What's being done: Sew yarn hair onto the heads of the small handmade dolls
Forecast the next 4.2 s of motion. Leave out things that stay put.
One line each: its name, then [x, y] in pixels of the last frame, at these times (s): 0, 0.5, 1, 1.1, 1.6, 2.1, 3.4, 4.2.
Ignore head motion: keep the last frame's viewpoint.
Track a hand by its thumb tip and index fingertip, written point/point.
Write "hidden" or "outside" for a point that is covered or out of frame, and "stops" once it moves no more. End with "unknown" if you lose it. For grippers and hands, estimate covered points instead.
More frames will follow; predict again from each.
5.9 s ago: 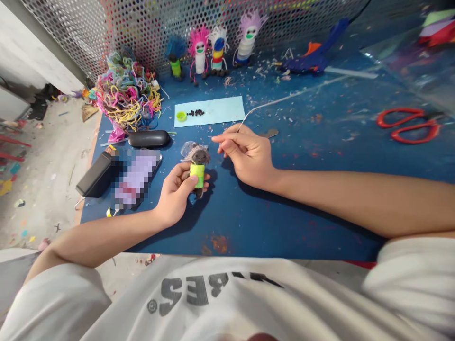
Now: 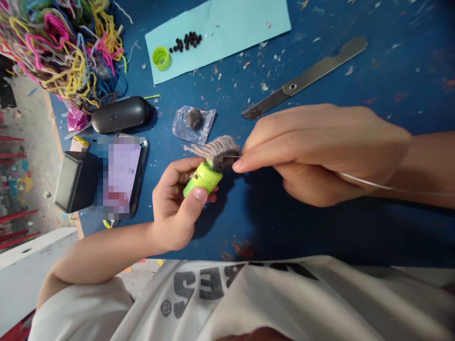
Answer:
thin silver wire: [359, 180] [360, 180] [362, 179] [361, 178] [359, 177] [367, 180] [367, 163] [367, 161]
left hand: [197, 192]/[209, 168] [199, 191]/[207, 168] [203, 187]/[201, 172] [203, 188]/[201, 172] [201, 187]/[195, 170] [194, 188]/[193, 169] [195, 189]/[196, 170] [192, 185]/[198, 171]

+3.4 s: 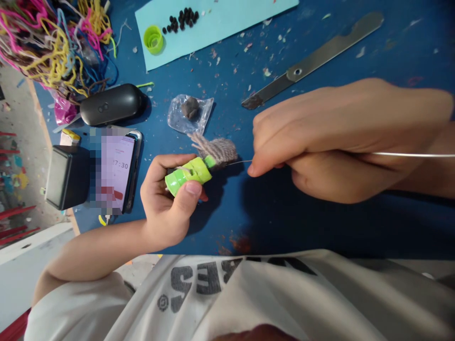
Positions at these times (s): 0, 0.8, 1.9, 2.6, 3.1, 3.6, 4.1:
lime-green doll with gray head and yarn hair: [198, 169] [197, 169] [195, 167] [195, 166] [195, 166] [195, 166] [186, 170]
thin silver wire: [377, 153] [376, 151] [381, 156] [370, 160] [369, 160] [375, 161] [354, 167]
left hand: [190, 185]/[191, 164] [187, 180]/[194, 165] [185, 176]/[190, 162] [182, 175]/[188, 163] [187, 175]/[188, 161] [184, 177]/[187, 161] [184, 181]/[175, 173]
right hand: [253, 146]/[257, 179] [265, 142]/[256, 178] [261, 141]/[253, 178] [269, 138]/[252, 180] [251, 149]/[250, 178] [256, 147]/[246, 175] [252, 136]/[225, 140]

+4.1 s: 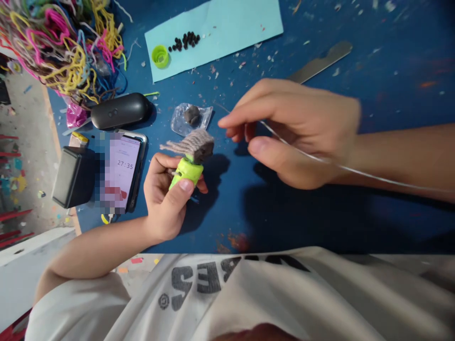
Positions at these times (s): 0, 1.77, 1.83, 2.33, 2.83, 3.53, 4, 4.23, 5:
lime-green doll with gray head and yarn hair: [190, 168] outside outside outside outside outside stops
thin silver wire: [331, 164] [370, 242] [371, 241] [356, 240] [335, 235] [281, 202] [260, 208] stops
left hand: [188, 177]/[179, 172] outside outside outside outside [84, 16]/[90, 8] [238, 220]/[247, 206] [242, 218]/[244, 200] [245, 218]/[244, 197]
right hand: [248, 139]/[225, 142] [203, 170]/[195, 173] [203, 171]/[195, 174] [204, 175]/[196, 177] [201, 178]/[192, 179] [201, 160]/[182, 166] [215, 120]/[200, 126] outside outside

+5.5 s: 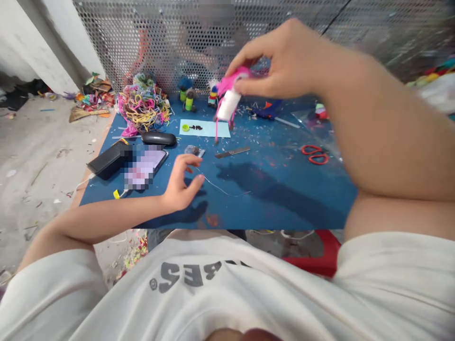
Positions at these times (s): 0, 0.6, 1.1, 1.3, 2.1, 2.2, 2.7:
white doll with bright pink yarn hair: [229, 102] [205, 187] stops
lump of dark gray clay: [196, 151] [196, 151] [202, 143] [202, 155] [200, 151] stops
left hand: [201, 178]/[201, 163] [184, 163]/[180, 154] [192, 162]/[186, 160] [199, 160]/[192, 158] [207, 162]/[199, 163] [205, 160]/[197, 163] [195, 156]/[192, 156]
right hand: [233, 88]/[223, 81] [198, 147]/[194, 142] [197, 149]/[194, 145] [202, 161]/[193, 154] [199, 169]/[191, 166] [200, 167]/[192, 165] [209, 144]/[202, 144]

